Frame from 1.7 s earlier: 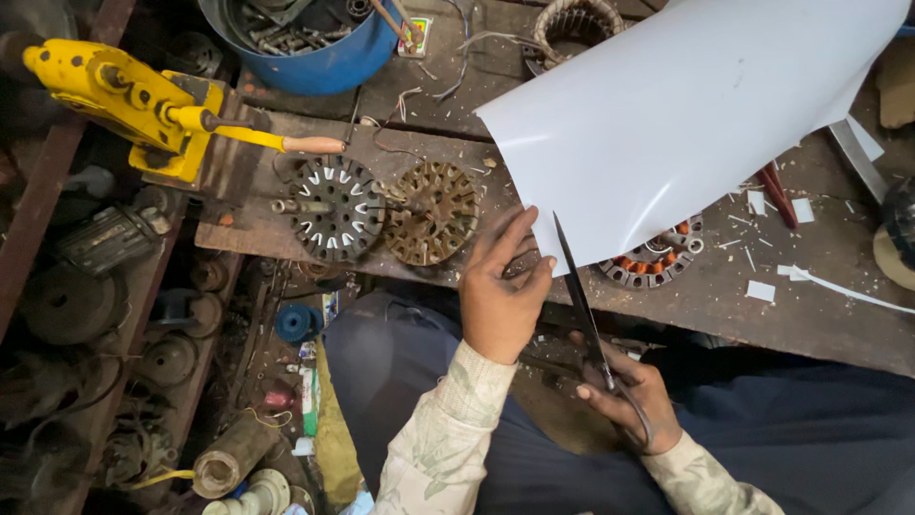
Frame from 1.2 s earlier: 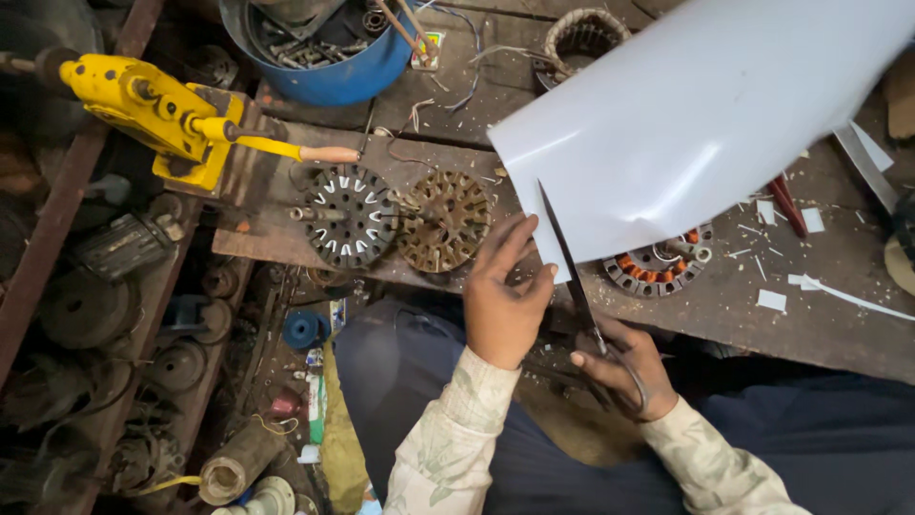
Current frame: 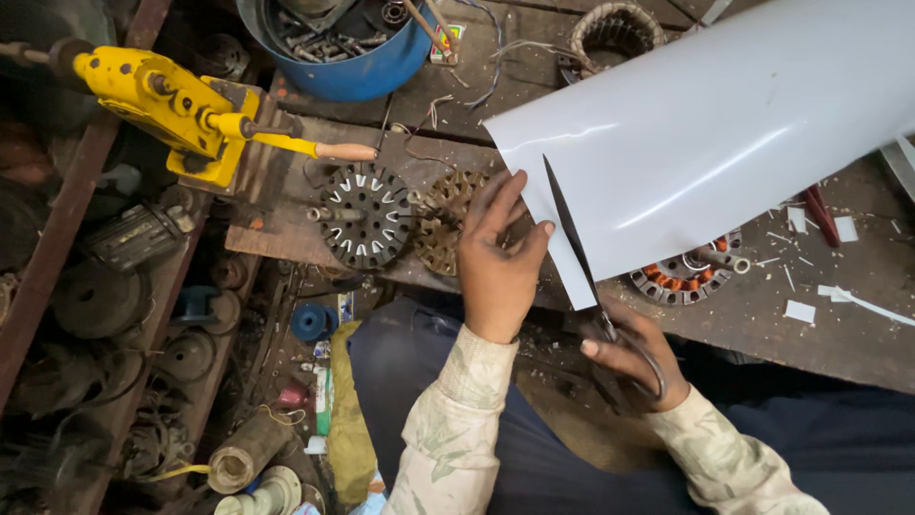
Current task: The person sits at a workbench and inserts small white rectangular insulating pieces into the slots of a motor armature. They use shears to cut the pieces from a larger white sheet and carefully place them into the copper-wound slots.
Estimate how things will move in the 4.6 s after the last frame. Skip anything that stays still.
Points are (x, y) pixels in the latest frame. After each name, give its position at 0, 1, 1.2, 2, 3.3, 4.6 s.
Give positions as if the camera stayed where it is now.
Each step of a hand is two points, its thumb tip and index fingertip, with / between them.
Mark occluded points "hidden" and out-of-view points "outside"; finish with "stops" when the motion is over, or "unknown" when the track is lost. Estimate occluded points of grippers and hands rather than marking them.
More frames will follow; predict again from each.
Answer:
large black shears: (590, 283) (582, 266) (586, 260) (560, 199) outside outside
large white insulation sheet: (693, 129) (673, 126) (682, 123) (652, 115) (691, 148) (522, 53)
white insulation strip: hidden hidden hidden (512, 153) (583, 318) (538, 158)
left hand: (550, 230)/(523, 174) (531, 200)/(506, 158) (525, 151)/(504, 108) (528, 176)/(500, 114) (577, 296)/(586, 293) (525, 157)/(525, 146)
right hand: (589, 351)/(580, 305) (582, 326)/(569, 285) (587, 325)/(573, 296) (563, 259)/(560, 262) outside (900, 337)/(904, 268)

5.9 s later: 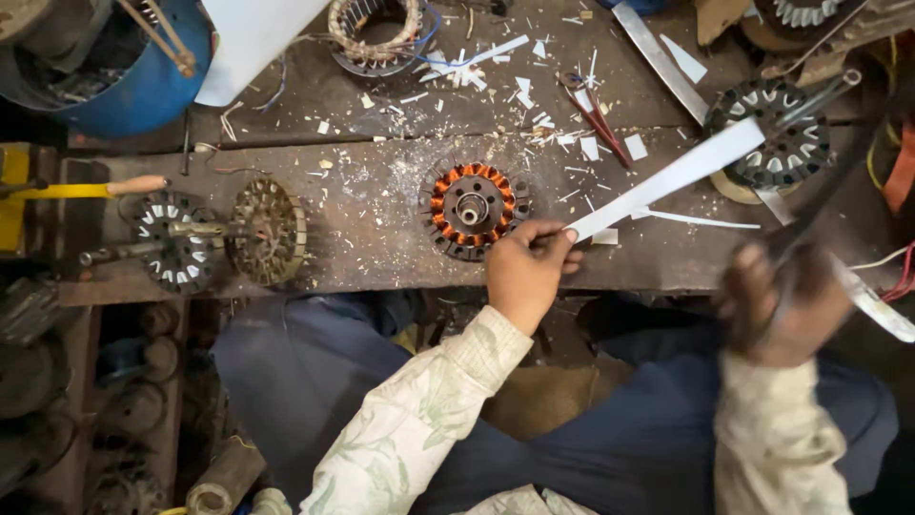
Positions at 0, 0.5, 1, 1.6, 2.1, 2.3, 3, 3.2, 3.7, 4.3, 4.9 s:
large black shears: (808, 215) (605, 326) (595, 308) (598, 309) (599, 312) (600, 312) (598, 316) (599, 318) (608, 316) (598, 322) (594, 329)
white insulation strip: (669, 179) (632, 150) (636, 153) (633, 164) (605, 165) stops
left hand: (568, 230)/(567, 227) (564, 221)/(564, 209) (558, 226)/(560, 213) (560, 229)/(562, 216) (560, 226)/(556, 203) (563, 222)/(562, 211) (561, 227)/(563, 215) (562, 228)/(563, 214) (560, 231)/(556, 203) (564, 239)/(565, 222) (564, 247)/(565, 224)
right hand: (742, 252)/(765, 239) (609, 399)/(589, 339) (591, 383)/(590, 328) (593, 381)/(593, 331) (597, 383)/(585, 328) (592, 384)/(582, 329) (583, 386)/(586, 332) (583, 386)/(587, 332) (595, 387)/(589, 331) (583, 397)/(586, 337) (577, 395)/(583, 341)

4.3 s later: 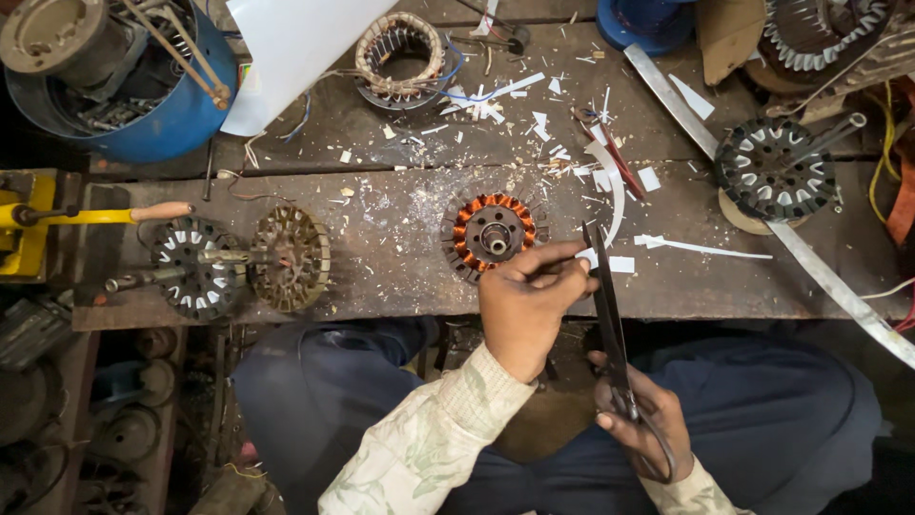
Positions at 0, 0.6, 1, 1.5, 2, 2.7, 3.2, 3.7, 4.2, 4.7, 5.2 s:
large black shears: (613, 346) (609, 354) (671, 205) (605, 152) stops
small white insulating piece: (586, 257) (583, 264) (450, 213) (479, 199) (501, 215) (500, 224) (521, 238) (518, 232) (515, 243) (519, 240) (559, 196)
left hand: (580, 266)/(580, 248) (581, 274)/(580, 251) (448, 222)/(451, 196) (472, 214)/(474, 203) (489, 218)/(487, 203) (487, 229)/(489, 218) (505, 240)/(514, 221) (507, 243)/(506, 220) (498, 239)/(497, 233) (506, 243)/(507, 230) (470, 216)/(449, 196)
right hand: (597, 420)/(597, 359) (590, 418)/(595, 362) (664, 251)/(707, 224) (578, 217)/(576, 188) (516, 221)/(521, 207) (512, 228)/(515, 207) (528, 243)/(538, 230) (535, 233)/(533, 216) (525, 247)/(529, 226) (530, 253)/(538, 234) (567, 201)/(571, 188)

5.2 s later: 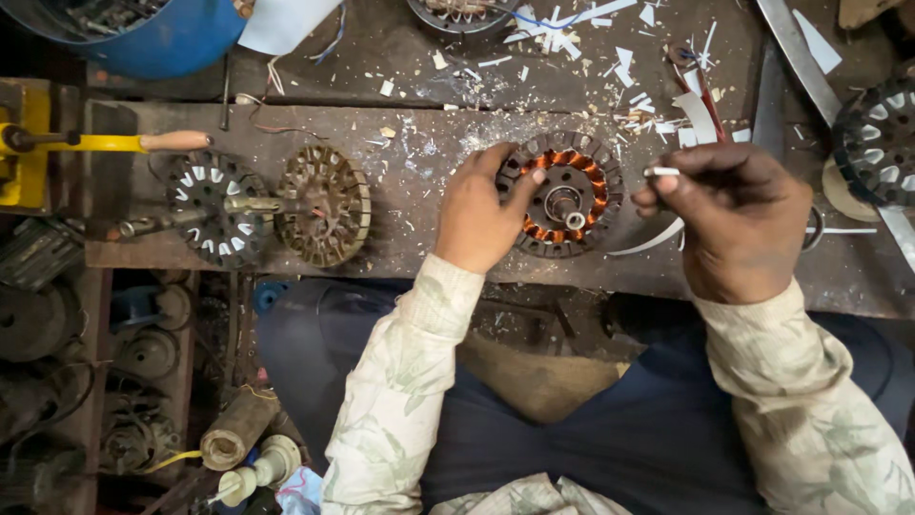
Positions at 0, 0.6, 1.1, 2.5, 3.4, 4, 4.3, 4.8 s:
small white insulating piece: (662, 172) (618, 204) (628, 242) (631, 242) (615, 243) stops
copper-wound motor armature: (560, 195) (583, 203) (601, 232) (611, 239) (612, 235) (599, 236) (602, 239) (609, 238)
left hand: (535, 173)/(511, 145) (575, 216)/(557, 178) (596, 251)/(594, 198) (608, 263)/(612, 244) (602, 258)/(608, 251) (603, 260)/(595, 208) (602, 258)/(597, 213) (603, 254)/(601, 215)
right hand: (671, 180)/(681, 164) (627, 215)/(637, 202) (631, 261)/(644, 245) (633, 260)/(646, 242) (637, 257)/(636, 229) (623, 252)/(631, 205) (619, 254)/(637, 217) (620, 251)/(641, 221)

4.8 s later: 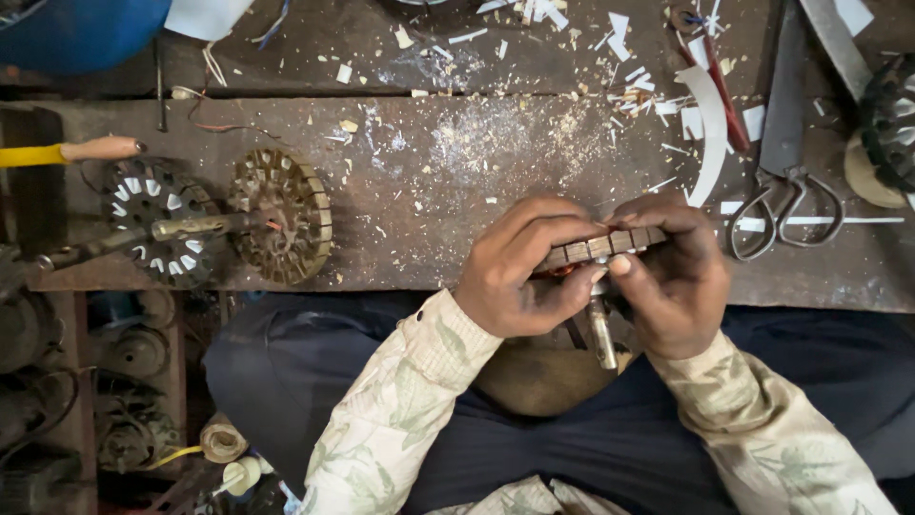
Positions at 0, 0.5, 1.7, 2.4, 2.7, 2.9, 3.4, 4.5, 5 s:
copper-wound motor armature: (600, 249) (609, 303) (614, 309) (604, 274) (605, 266) (600, 254) (607, 252) (619, 238) (616, 235)
left hand: (593, 273)/(591, 231) (597, 334)/(606, 286) (608, 343)/(614, 294) (600, 303)/(616, 253) (597, 285)/(614, 242) (601, 275)/(618, 225) (602, 283)/(598, 215) (612, 266)/(611, 223) (618, 264)/(608, 220)
right hand: (614, 264)/(637, 230) (624, 322)/(651, 272) (624, 319)/(654, 272) (625, 293)/(630, 287) (634, 278)/(630, 272) (626, 266)/(629, 261) (626, 275)/(654, 224) (635, 257)/(656, 249) (647, 252)/(666, 248)

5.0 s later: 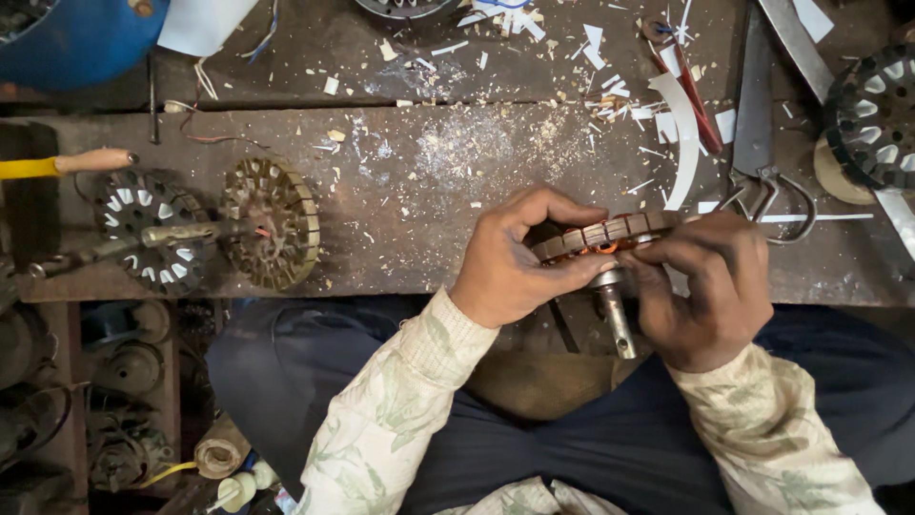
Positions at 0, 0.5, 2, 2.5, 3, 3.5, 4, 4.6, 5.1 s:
large black shears: (753, 140) (753, 140) (753, 140) (753, 140) (758, 140) (822, 209) (733, 228) (621, 275) (622, 271)
white insulation strip: (688, 146) (688, 146) (688, 146) (688, 146) (688, 146) (725, 202) (446, 28) (630, 128) (641, 130)
copper-wound motor armature: (603, 235) (603, 232) (600, 226) (552, 196) (555, 230) stops
left hand: (605, 263)/(594, 220) (602, 262)/(593, 223) (563, 243)/(580, 228) (522, 170)/(503, 158) (486, 197)/(467, 189) (618, 279)/(633, 250) (456, 134)/(444, 99) (577, 184)/(568, 151) (573, 184)/(566, 151)
right hand: (635, 251)/(652, 247) (634, 249)/(649, 240) (622, 252)/(624, 236) (747, 192)/(771, 175) (743, 220)/(785, 178) (791, 215)/(843, 157) (771, 321)/(678, 256) (597, 369)/(596, 275) (596, 359)/(601, 271)

